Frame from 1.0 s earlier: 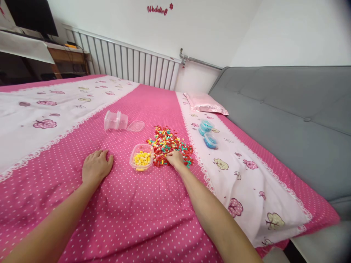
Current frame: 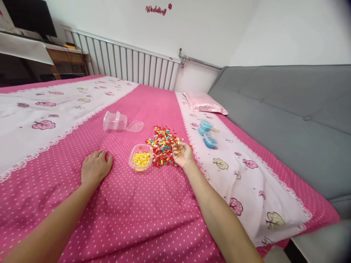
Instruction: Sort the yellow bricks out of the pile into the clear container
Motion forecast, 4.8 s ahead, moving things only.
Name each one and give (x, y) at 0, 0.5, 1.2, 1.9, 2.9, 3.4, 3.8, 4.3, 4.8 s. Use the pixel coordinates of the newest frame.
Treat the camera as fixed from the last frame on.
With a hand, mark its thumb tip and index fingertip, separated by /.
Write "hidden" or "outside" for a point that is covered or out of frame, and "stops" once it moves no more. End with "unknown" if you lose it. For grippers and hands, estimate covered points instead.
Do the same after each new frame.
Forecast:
right hand: (179, 143)/(178, 143) (176, 144)/(173, 147) (167, 162)/(167, 160) (166, 154)/(168, 153) (180, 144)/(175, 143) (172, 144)/(170, 147) (165, 154)/(165, 156) (166, 156)/(166, 156) (167, 150)/(168, 151)

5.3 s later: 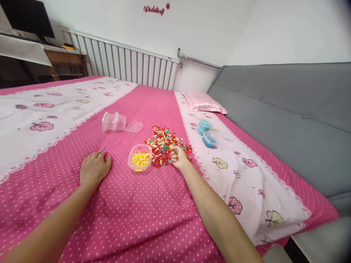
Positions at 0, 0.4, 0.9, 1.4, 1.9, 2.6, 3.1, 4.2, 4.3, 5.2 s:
right hand: (172, 148)/(174, 149) (176, 146)/(172, 145) (170, 150)/(168, 148) (168, 155)/(167, 152) (168, 152)/(167, 152) (173, 145)/(172, 145) (176, 143)/(171, 145) (167, 153)/(165, 152) (166, 152)/(165, 152) (171, 146)/(170, 144)

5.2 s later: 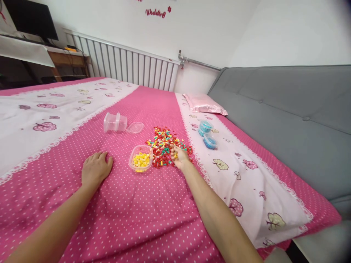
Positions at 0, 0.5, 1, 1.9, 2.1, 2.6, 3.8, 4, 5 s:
right hand: (173, 146)/(171, 145) (163, 167)/(161, 161) (162, 164)/(161, 161) (176, 147)/(174, 143) (177, 147)/(175, 143) (176, 148)/(176, 144) (175, 146)/(174, 144) stops

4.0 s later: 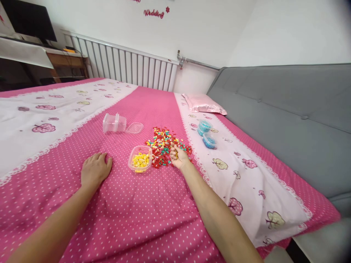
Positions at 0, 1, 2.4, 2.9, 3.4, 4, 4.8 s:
handful of yellow bricks: (175, 153) (175, 153) (157, 148) hidden hidden hidden hidden
right hand: (174, 146)/(173, 144) (174, 145)/(173, 145) (164, 138)/(158, 138) (163, 134)/(154, 136) (216, 161)/(214, 162) (230, 188)/(236, 182) (231, 188)/(234, 182)

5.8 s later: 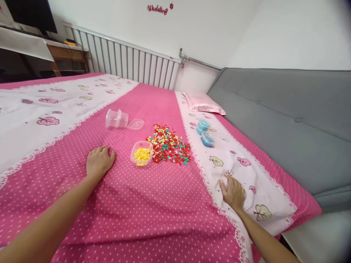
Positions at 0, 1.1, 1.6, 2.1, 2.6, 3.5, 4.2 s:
pile of mixed-colour bricks: (167, 145) (167, 145) (167, 145) (164, 141) (167, 134) stops
left hand: (114, 151)/(109, 149) (110, 148)/(105, 144) (154, 159)/(132, 146) (147, 149)/(133, 139) (167, 152)/(157, 138) (167, 132)/(158, 128) (161, 131)/(158, 130)
right hand: (221, 181)/(225, 176) (223, 182)/(227, 177) (169, 164)/(184, 150) (174, 143)/(180, 135) (178, 141)/(180, 133) (179, 133)/(180, 132) (181, 133)/(180, 133)

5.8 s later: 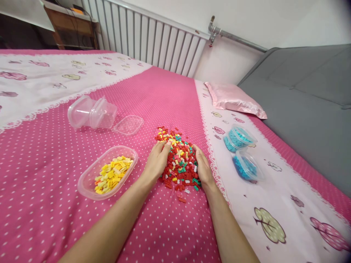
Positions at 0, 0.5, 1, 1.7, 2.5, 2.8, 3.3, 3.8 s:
small yellow brick: hidden hidden hidden (189, 137) (170, 147) stops
small pale yellow brick: hidden hidden hidden hidden hidden hidden (184, 139) (168, 150)
left hand: (170, 142)/(170, 143) (189, 166)/(191, 154) (177, 143)/(178, 136) (154, 135)/(172, 136) stops
right hand: (198, 150)/(193, 144) (198, 157)/(189, 153) (193, 145)/(192, 148) (190, 136)/(189, 136) (189, 146)/(186, 145) (189, 147)/(186, 146) (184, 142)/(183, 139) (195, 143)/(190, 142)

